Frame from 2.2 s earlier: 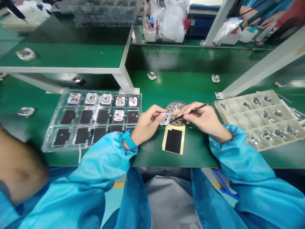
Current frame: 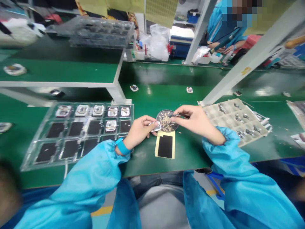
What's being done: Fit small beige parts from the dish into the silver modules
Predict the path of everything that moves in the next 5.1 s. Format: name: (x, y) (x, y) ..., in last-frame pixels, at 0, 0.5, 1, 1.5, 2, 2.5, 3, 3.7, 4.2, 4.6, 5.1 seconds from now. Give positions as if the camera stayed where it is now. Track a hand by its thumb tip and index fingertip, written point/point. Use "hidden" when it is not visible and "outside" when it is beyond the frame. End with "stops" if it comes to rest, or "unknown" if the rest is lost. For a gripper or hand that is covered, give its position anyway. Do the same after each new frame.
black tweezers: (182, 116) (171, 125) (171, 123) (171, 122) (171, 121) (169, 121) (169, 121) (170, 121) (169, 119) (171, 117) (170, 124)
silver square module: (155, 126) (156, 126) (158, 124) (158, 124) (159, 124) (158, 124) (158, 124) (160, 123) (160, 121) (160, 122) (157, 124)
shiny module cover: (173, 119) (159, 124) (158, 123) (159, 123) (159, 124) (158, 124) (159, 124) (160, 123) (160, 121) (159, 122) (157, 123)
left hand: (160, 123)/(156, 123) (157, 121)/(160, 119) (160, 128)/(160, 118) (160, 130)/(161, 118) (159, 130)/(161, 118) (159, 130)/(161, 118) (160, 129)/(161, 117) (162, 127)/(163, 120) (159, 125)/(161, 120) (159, 124)/(162, 119) (158, 126)/(163, 121)
right hand: (173, 118)/(174, 117) (160, 128)/(166, 134) (161, 126)/(167, 133) (161, 126)/(166, 132) (162, 123)/(169, 132) (161, 125)/(168, 133) (161, 125)/(168, 132) (158, 126)/(161, 125) (156, 123)/(164, 124) (160, 121)/(163, 119) (164, 125)/(162, 123)

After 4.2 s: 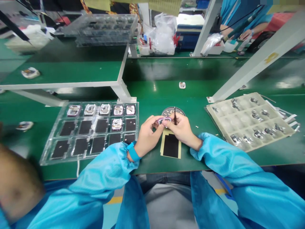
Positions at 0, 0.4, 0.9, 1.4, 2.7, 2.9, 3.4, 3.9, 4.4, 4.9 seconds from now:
black tweezers: (175, 117) (178, 115) (176, 123) (179, 114) (179, 120) (178, 120) (185, 117) (186, 120) (185, 122) (187, 121)
silver square module: (165, 120) (165, 121) (162, 123) (167, 115) (131, 91) stops
silver square module: (182, 85) (182, 85) (182, 85) (182, 85) (164, 121) (160, 123) (162, 126) stops
left hand: (165, 123)/(166, 119) (164, 123)/(168, 117) (163, 125)/(168, 119) (163, 115)/(166, 111) (169, 128)/(166, 115) (168, 121)/(164, 118) (167, 124)/(165, 121) (167, 125)/(166, 121) (167, 124)/(166, 121) (166, 121)/(166, 118)
right hand: (161, 122)/(169, 123) (165, 120)/(168, 117) (169, 124)/(167, 121) (175, 117)/(173, 115) (171, 128)/(171, 127) (170, 128)/(171, 127) (176, 121)/(177, 121) (175, 125)/(174, 123) stops

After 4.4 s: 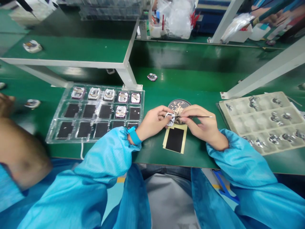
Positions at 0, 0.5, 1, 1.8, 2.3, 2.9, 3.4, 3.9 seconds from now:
black tweezers: (194, 116) (197, 115) (200, 119) (272, 95) (260, 96) (188, 113) (185, 116) (186, 114)
shiny module cover: hidden hidden hidden hidden (258, 100) (174, 113) stops
left hand: (173, 117)/(172, 114) (173, 114)/(173, 110) (170, 111)/(167, 109) (177, 119)/(173, 114) (176, 117)/(174, 114) (169, 110)/(174, 110) (171, 116)/(177, 109) (175, 120)/(177, 108)
right hand: (182, 120)/(181, 118) (183, 121)/(183, 118) (184, 121)/(188, 119) (262, 86)/(246, 95) (254, 101)/(256, 98) (176, 118)/(176, 117) (174, 117)/(181, 129) (176, 115)/(185, 128)

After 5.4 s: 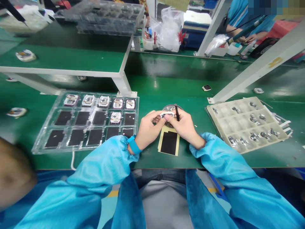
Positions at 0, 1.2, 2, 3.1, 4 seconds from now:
black tweezers: (177, 113) (185, 110) (187, 110) (181, 121) (180, 121)
silver square module: (167, 116) (161, 93) (174, 109) (144, 87) (144, 87)
left hand: (167, 119)/(170, 114) (160, 95)/(163, 92) (175, 110)/(179, 106) (131, 99)/(131, 99) (131, 105)/(131, 103)
right hand: (165, 116)/(169, 118) (179, 110)/(178, 109) (181, 110)/(180, 108) (178, 118)/(178, 121) (173, 125)/(176, 123)

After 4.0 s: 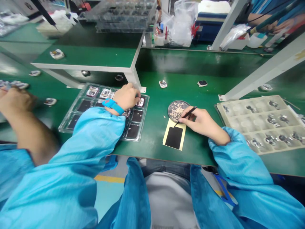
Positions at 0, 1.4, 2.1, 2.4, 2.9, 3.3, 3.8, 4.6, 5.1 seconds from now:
black tweezers: (185, 116) (195, 112) (193, 113) (193, 111) (200, 107) (196, 110) (200, 107) (261, 103) (242, 109)
silver square module: (140, 102) (167, 112) (167, 112) (168, 111) (169, 110) (170, 112) (170, 110) (166, 115) (161, 115)
shiny module cover: hidden hidden hidden hidden hidden hidden hidden (253, 109) (231, 107)
left hand: (140, 99)/(140, 98) (172, 114)/(171, 111) (172, 113)/(171, 111) (172, 113)/(172, 110) (173, 113)/(174, 109) (175, 114)/(176, 110) (177, 117)/(174, 107) (176, 114)/(175, 113) (174, 110)/(174, 113)
right hand: (179, 120)/(182, 118) (185, 115)/(188, 113) (184, 116)/(186, 113) (183, 116)/(187, 112) (189, 113)/(193, 111) (184, 114)/(187, 110) (207, 97)/(199, 105) (250, 109)/(254, 110) (229, 111)/(234, 110)

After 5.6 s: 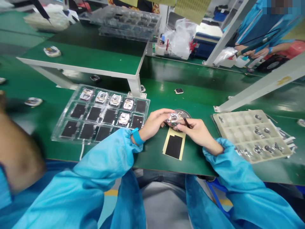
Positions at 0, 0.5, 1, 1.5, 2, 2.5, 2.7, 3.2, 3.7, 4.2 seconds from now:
left hand: (171, 114)/(175, 112) (173, 126)/(180, 114) (178, 123)/(180, 113) (180, 122)/(180, 114) (177, 122)/(181, 118) (173, 122)/(177, 119) stops
right hand: (176, 126)/(175, 125) (179, 122)/(181, 131) (180, 120)/(182, 128) (178, 120)/(179, 117) (176, 120)/(176, 121) (180, 120)/(180, 118) (179, 124)/(178, 121) stops

